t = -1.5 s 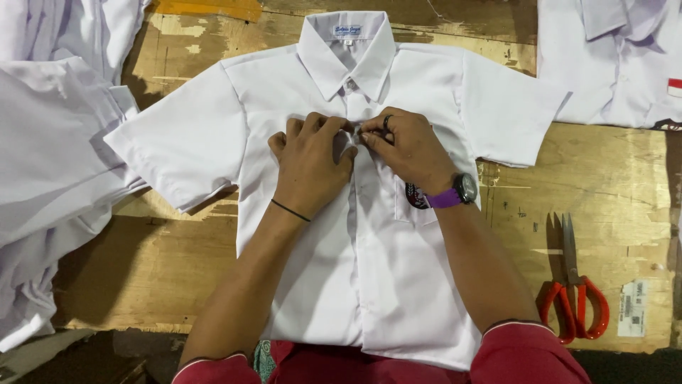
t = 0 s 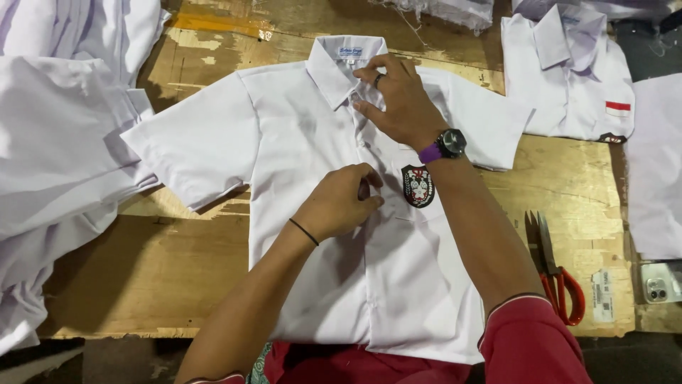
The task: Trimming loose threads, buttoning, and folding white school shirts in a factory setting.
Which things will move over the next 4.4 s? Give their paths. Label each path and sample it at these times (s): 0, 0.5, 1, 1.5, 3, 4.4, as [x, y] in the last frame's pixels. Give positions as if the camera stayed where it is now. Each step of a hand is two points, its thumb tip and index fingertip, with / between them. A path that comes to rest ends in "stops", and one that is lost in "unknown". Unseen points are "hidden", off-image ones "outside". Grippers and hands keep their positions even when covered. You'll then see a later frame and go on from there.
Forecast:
left hand: [376, 197]/[377, 190] [358, 202]/[370, 207] [350, 157]/[348, 141] [352, 166]/[356, 157] [352, 76]/[342, 54] [375, 54]/[365, 61]
right hand: [358, 105]/[356, 77] [347, 95]/[357, 89] [366, 146]/[360, 134] [366, 141]/[362, 138] [487, 105]/[496, 95] [522, 114]/[531, 140]

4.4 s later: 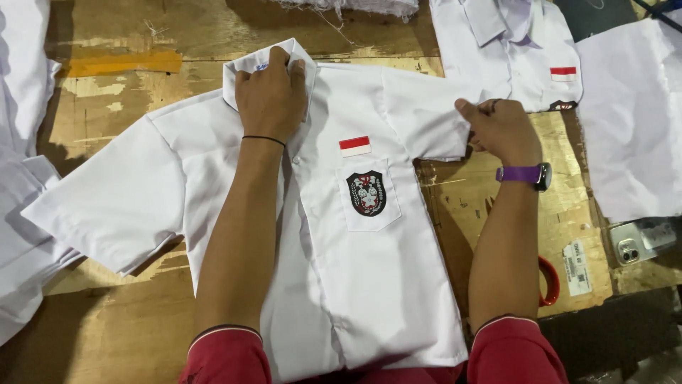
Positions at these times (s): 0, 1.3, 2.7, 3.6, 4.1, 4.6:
left hand: [294, 64]/[286, 73] [388, 128]/[367, 75] [384, 80]/[381, 90] [410, 280]/[422, 257] [296, 190]/[291, 165] [295, 201]/[299, 178]
right hand: [461, 100]/[476, 126] [380, 107]/[384, 77] [432, 96]/[426, 80] [523, 80]/[516, 80] [319, 165]/[308, 156] [311, 164]/[306, 154]

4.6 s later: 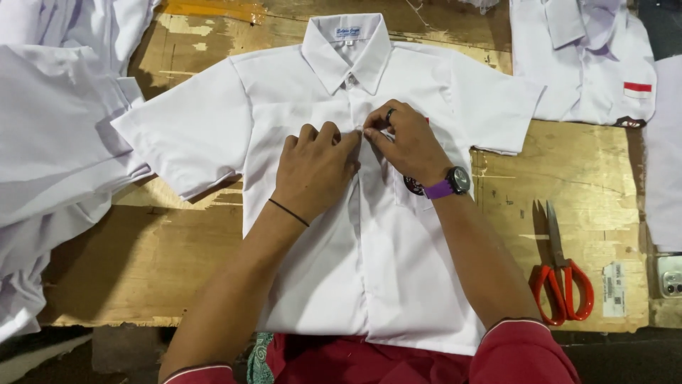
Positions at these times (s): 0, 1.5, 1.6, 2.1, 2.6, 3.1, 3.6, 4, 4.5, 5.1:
left hand: [346, 165]/[354, 144] [366, 211]/[363, 156] [363, 201]/[359, 151] [341, 180]/[349, 159] [343, 184]/[355, 176] [358, 177]/[361, 176] [351, 174]/[360, 174] [349, 176]/[360, 178] [354, 172]/[359, 169] [355, 170]/[359, 168]
right hand: [368, 132]/[365, 122] [346, 76]/[356, 66] [353, 81]/[363, 63] [357, 189]/[376, 182] [378, 180]/[378, 176] [380, 181]/[377, 177] [379, 177]/[374, 175] [380, 185]/[375, 175] [379, 186]/[378, 176] [373, 184]/[376, 175]

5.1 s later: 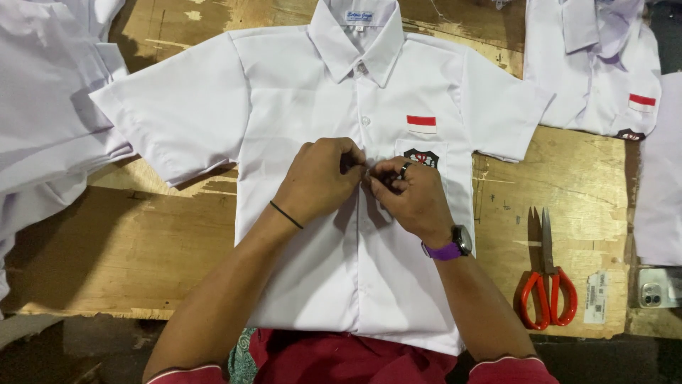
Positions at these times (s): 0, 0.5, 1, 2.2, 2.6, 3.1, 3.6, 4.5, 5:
left hand: [355, 167]/[359, 165] [354, 170]/[358, 167] [359, 170]/[354, 148] [358, 174]/[360, 155] [358, 169]/[372, 158] [359, 167]/[362, 132] [359, 173]/[365, 140] [367, 191]/[365, 138] [367, 209]/[355, 141]
right hand: [372, 182]/[375, 173] [376, 178]/[371, 175] [376, 176]/[372, 174] [375, 177]/[371, 172] [370, 181]/[371, 175] [370, 195]/[374, 162] [348, 73]/[359, 51] [377, 94]/[382, 70] [358, 123]/[363, 89]

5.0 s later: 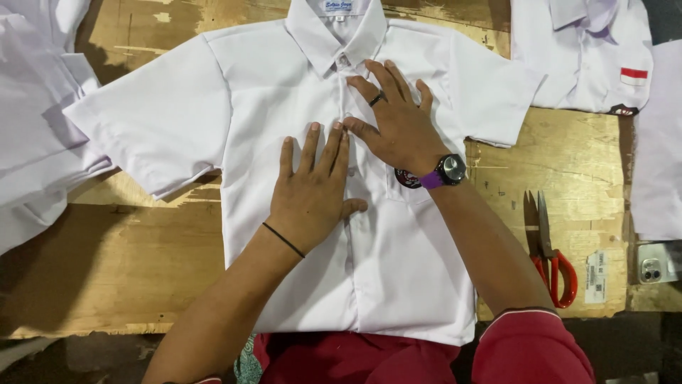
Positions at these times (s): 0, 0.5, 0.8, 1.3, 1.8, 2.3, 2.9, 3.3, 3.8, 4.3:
left hand: [362, 205]/[345, 137] [357, 220]/[355, 152] [352, 233]/[349, 141] outside/[387, 374] [372, 340]/[345, 315] [362, 358]/[361, 361] [376, 355]/[367, 322] [373, 351]/[357, 322] [369, 350]/[353, 322] [275, 340]/[263, 324]
right hand: [345, 118]/[349, 83] [360, 106]/[351, 81] [361, 106]/[353, 82] [361, 113]/[355, 86] [340, 151]/[339, 111] [343, 143]/[341, 101] [341, 47]/[342, 35] [321, 26]/[334, 40] [315, 22]/[331, 35] [356, 43]/[349, 27]

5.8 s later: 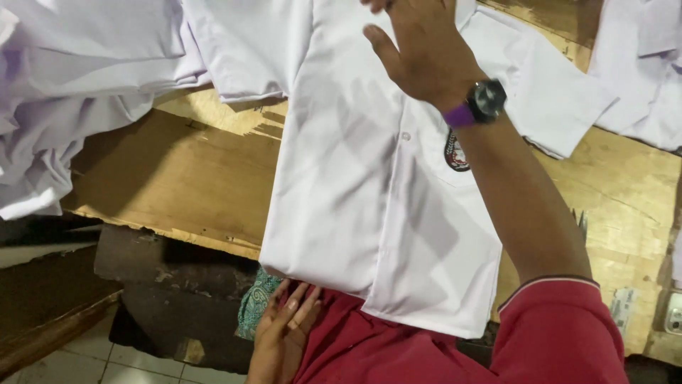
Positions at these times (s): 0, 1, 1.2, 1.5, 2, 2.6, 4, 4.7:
left hand: [293, 298]/[292, 280] [371, 281]/[373, 254] [380, 198]/[387, 185] [385, 188]/[392, 180] [390, 185]/[397, 180] [391, 174]/[401, 182] [399, 183]/[403, 173] [395, 183]/[403, 169]

